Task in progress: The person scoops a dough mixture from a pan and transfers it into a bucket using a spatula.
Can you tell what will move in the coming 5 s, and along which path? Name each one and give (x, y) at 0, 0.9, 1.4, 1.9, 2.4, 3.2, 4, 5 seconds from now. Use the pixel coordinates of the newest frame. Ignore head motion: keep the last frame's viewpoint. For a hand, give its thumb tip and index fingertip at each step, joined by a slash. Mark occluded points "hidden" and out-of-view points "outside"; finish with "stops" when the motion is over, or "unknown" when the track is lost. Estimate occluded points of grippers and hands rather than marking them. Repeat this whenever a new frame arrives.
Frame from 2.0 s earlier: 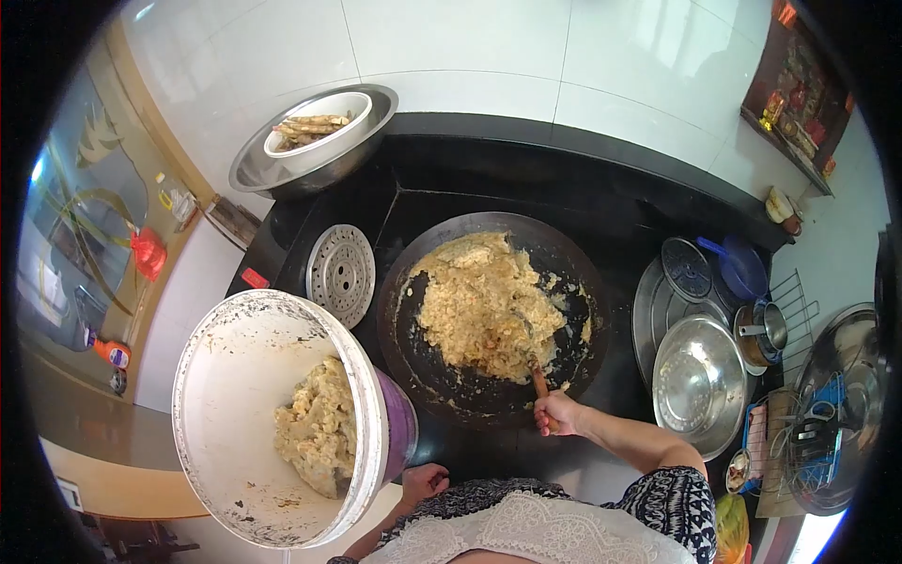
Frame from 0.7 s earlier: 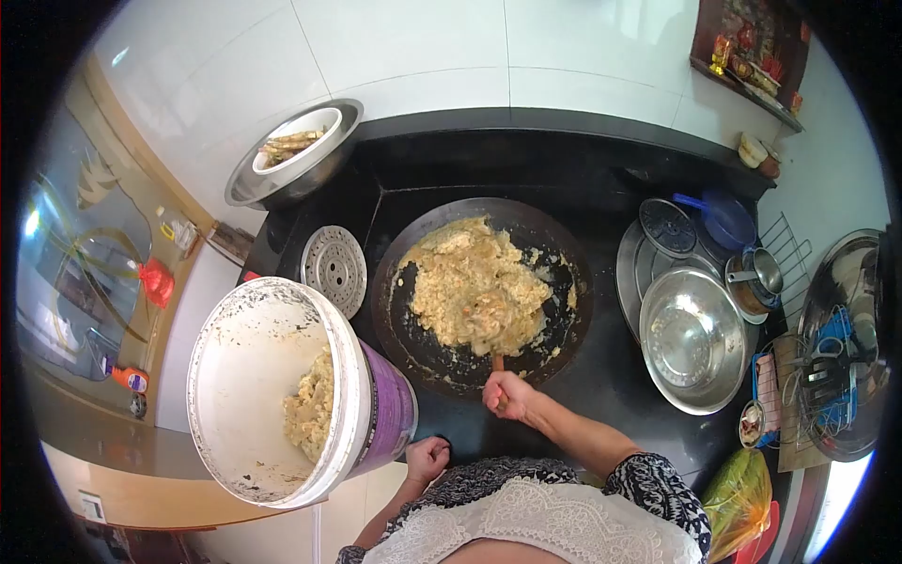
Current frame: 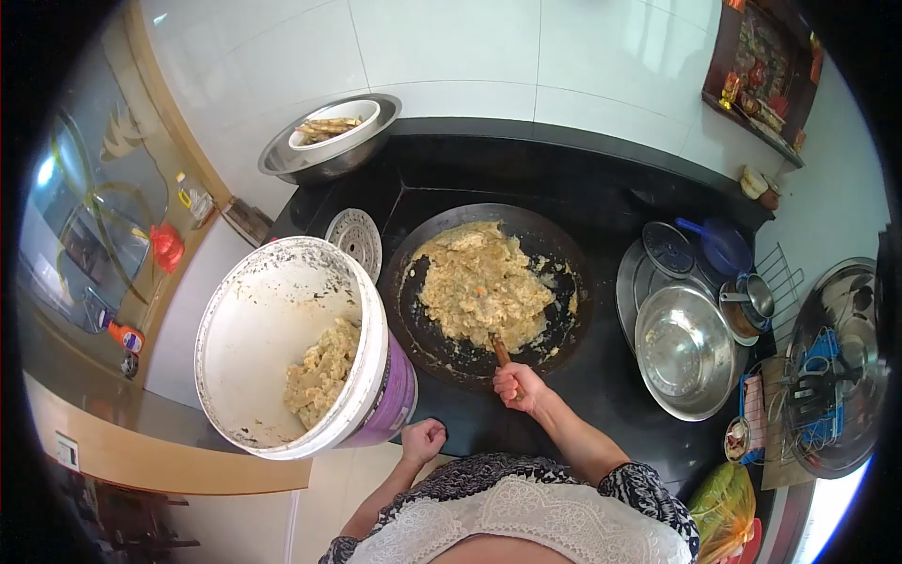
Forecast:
metal spatula with wooden handle: (499, 345) (321, 267) (478, 264) (525, 335) (520, 316) (502, 291) (522, 277) (504, 321)
right hand: (503, 371)/(519, 375) (423, 392)/(422, 378) (518, 352)/(520, 344) (533, 357)/(539, 363) (523, 329)/(533, 336) (493, 311)/(502, 316) (531, 314)/(534, 316) (537, 369)/(543, 351)

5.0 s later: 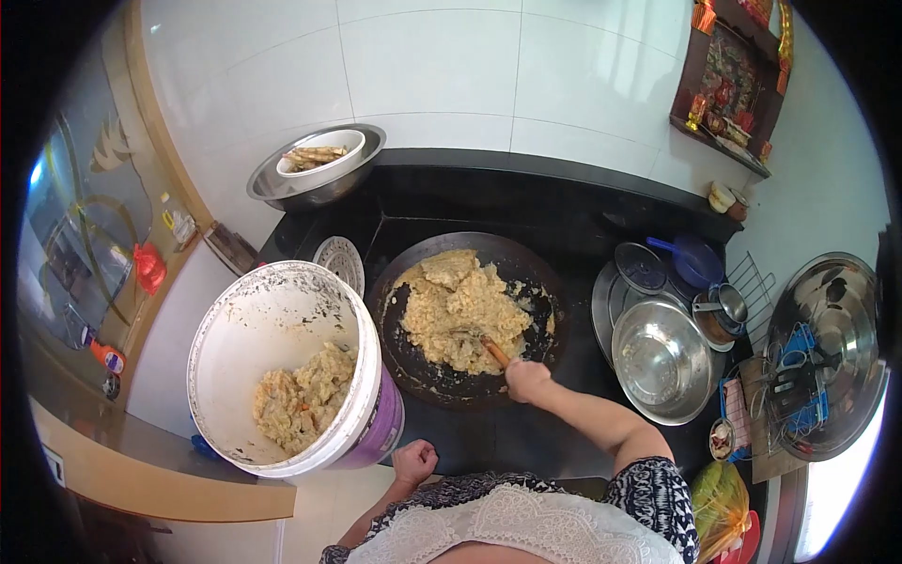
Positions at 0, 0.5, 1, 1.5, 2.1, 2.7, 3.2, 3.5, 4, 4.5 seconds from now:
metal spatula with wooden handle: (486, 343) (480, 265) (469, 288) (489, 341) (536, 330) (514, 363) (502, 370) (489, 363) (488, 370) (496, 355)
left hand: (435, 452)/(433, 451) (436, 450)/(434, 449) (437, 452)/(435, 450) (434, 449)/(434, 448) (434, 450)/(434, 450) (436, 451)/(434, 451) (437, 452)/(435, 449) (437, 452)/(435, 451) (462, 424)/(468, 425) (391, 520)/(407, 505)
right hand: (520, 386)/(525, 369) (508, 293)/(510, 295) (497, 322)/(498, 309) (522, 380)/(525, 365) (551, 366)/(558, 366) (531, 396)/(533, 390) (514, 392)/(518, 388) (493, 381)/(500, 379) (492, 387)/(504, 388) (506, 373)/(517, 374)

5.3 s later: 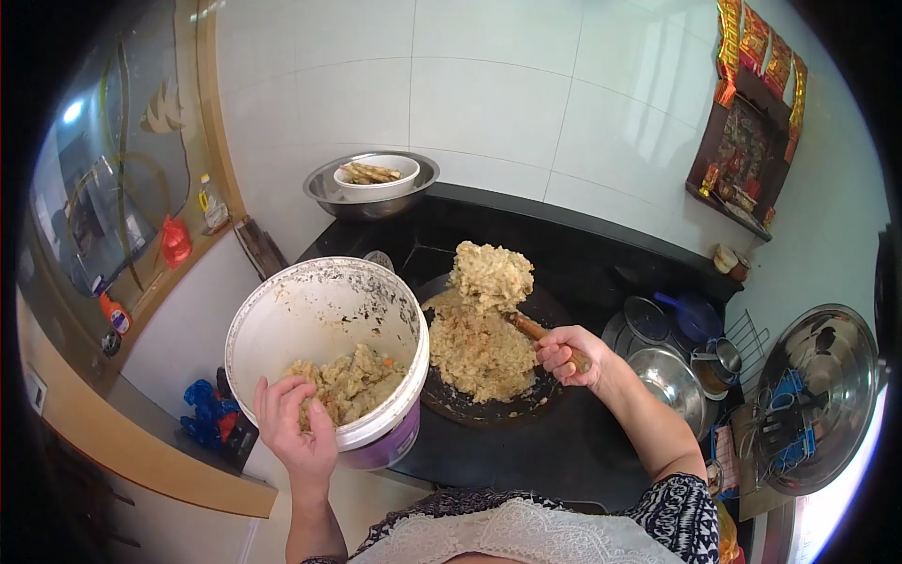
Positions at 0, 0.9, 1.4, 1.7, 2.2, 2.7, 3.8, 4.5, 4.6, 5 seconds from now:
metal spatula with wooden handle: (519, 319) (389, 320) (417, 317) (469, 290) (554, 342) (537, 390) (529, 389) (559, 341) (559, 328) (549, 301)
left hand: (314, 403)/(313, 391) (300, 426)/(284, 383) (303, 424)/(292, 385) (306, 423)/(296, 389) (485, 447)/(479, 429) (494, 411)/(486, 409) (375, 288)/(377, 284) (497, 434)/(520, 409) (510, 433)/(518, 418) (451, 447)/(444, 453)
right hand: (547, 338)/(562, 343) (475, 374)/(478, 358) (505, 375)/(507, 362) (526, 370)/(514, 363) (563, 381)/(562, 385) (558, 421)/(564, 410) (553, 419)/(560, 397) (569, 369)/(565, 361) (566, 349)/(565, 340) (553, 312)/(558, 314)

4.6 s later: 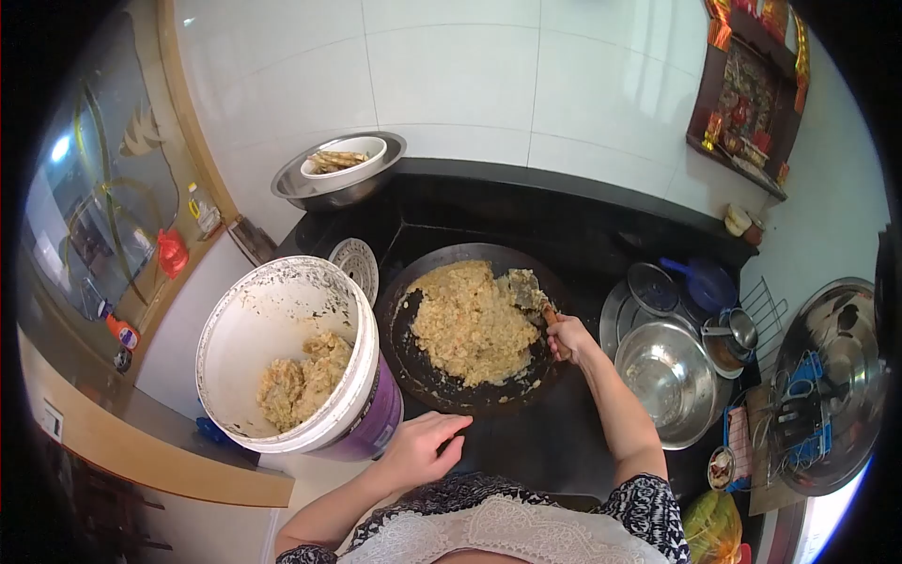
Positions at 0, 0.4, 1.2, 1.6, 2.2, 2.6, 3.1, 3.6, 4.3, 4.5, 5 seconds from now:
metal spatula with wooden handle: (544, 307) (536, 276) (514, 274) (508, 288) (502, 326) (515, 366) (517, 365) (517, 359) (501, 382) (506, 383) (504, 354)
left hand: (462, 439)/(472, 422) (432, 439)/(427, 444) (440, 451)/(430, 444) (440, 452)/(429, 446) (437, 446)/(429, 445) (434, 442)/(429, 444) (514, 386)/(515, 369) (525, 376)/(535, 359) (480, 416)/(483, 416) (475, 419)/(482, 421) (481, 422)/(487, 425)
right hand: (552, 331)/(552, 320) (541, 287)/(546, 290) (530, 303)/(536, 298) (515, 316)/(521, 319) (522, 361)/(526, 346) (517, 399)/(521, 402) (512, 367)/(508, 367) (514, 359)/(507, 357) (500, 373)/(508, 376) (504, 377)/(508, 377) (499, 351)/(502, 355)

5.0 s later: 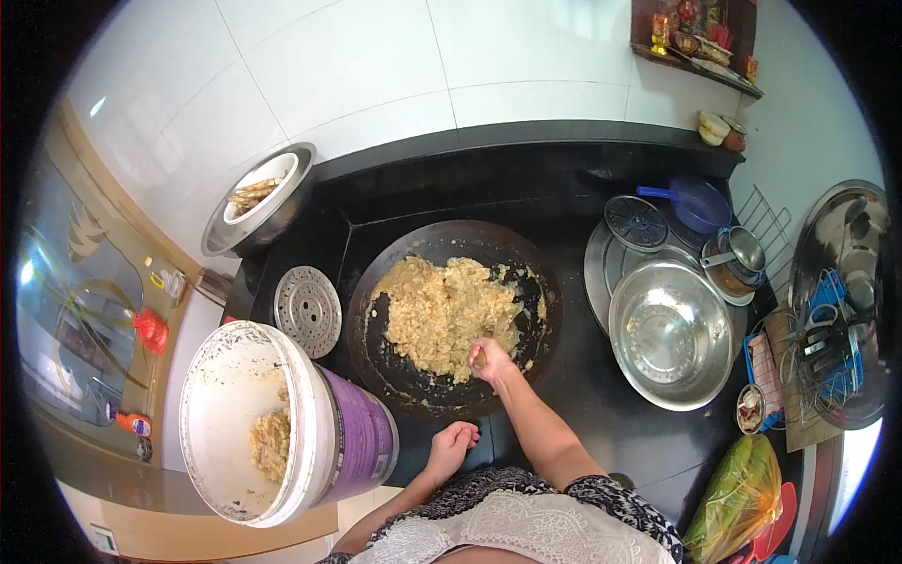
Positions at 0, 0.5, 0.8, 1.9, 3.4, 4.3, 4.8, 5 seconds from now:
metal spatula with wooden handle: (483, 345) (472, 342) (461, 337) (479, 326) (416, 290) (446, 368) (378, 351) (372, 353)
left hand: (472, 430)/(480, 431) (461, 451)/(469, 456) (462, 456)/(466, 456) (458, 463)/(464, 459) (456, 457)/(463, 459) stops
right hand: (477, 342)/(481, 347) (468, 336)/(473, 341) (454, 335)/(459, 340) (492, 351)/(507, 359) (455, 370)/(459, 367) (500, 362)/(496, 343) (416, 353)/(416, 342) (397, 369)/(397, 357)

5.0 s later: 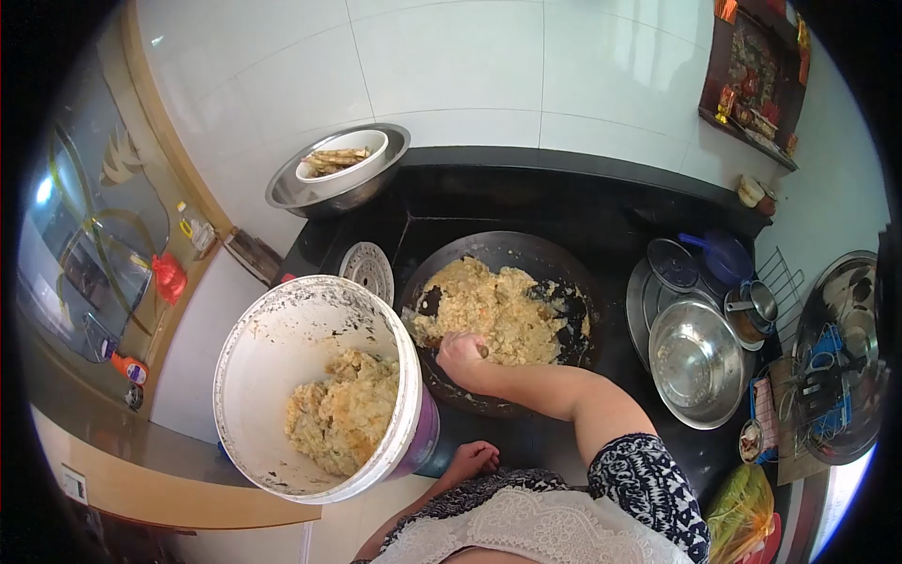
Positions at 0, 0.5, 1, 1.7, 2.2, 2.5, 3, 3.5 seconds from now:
metal spatula with wooden handle: (435, 338) (438, 314) (441, 286) (497, 295) (530, 335) (568, 331) (542, 368) (477, 339)
right hand: (458, 357)/(459, 346) (451, 335)/(457, 327) (448, 307)/(451, 301) (520, 316)/(524, 320) (550, 373)/(556, 375) (575, 363)/(582, 377) (540, 383)/(546, 386) (476, 364)/(486, 366)

